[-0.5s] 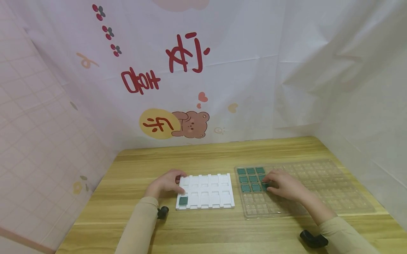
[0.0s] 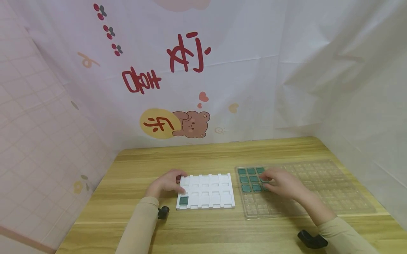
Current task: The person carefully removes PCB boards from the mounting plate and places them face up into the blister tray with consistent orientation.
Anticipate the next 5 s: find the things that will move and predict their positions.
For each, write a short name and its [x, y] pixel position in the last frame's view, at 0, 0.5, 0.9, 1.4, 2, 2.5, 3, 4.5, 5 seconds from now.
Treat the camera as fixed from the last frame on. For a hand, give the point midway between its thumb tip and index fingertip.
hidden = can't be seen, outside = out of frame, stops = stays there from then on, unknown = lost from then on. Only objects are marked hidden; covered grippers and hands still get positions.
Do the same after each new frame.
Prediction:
right hand: [263, 183] [248, 180] [235, 179] [218, 183] [202, 190] [193, 196] [187, 200] [181, 201] [183, 201]

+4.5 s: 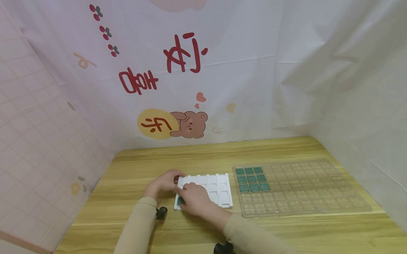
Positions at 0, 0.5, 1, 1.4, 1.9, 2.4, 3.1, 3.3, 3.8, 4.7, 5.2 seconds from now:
green square PCB board: [181, 201] [181, 201] [181, 201] [183, 198] [191, 194] [201, 191] [220, 187] [226, 185] [239, 185] [246, 194] [247, 196]
right hand: [179, 201] [181, 201] [180, 200] [183, 200] [190, 197] [200, 194] [220, 190] [226, 189] [238, 188] [247, 196] [247, 198]

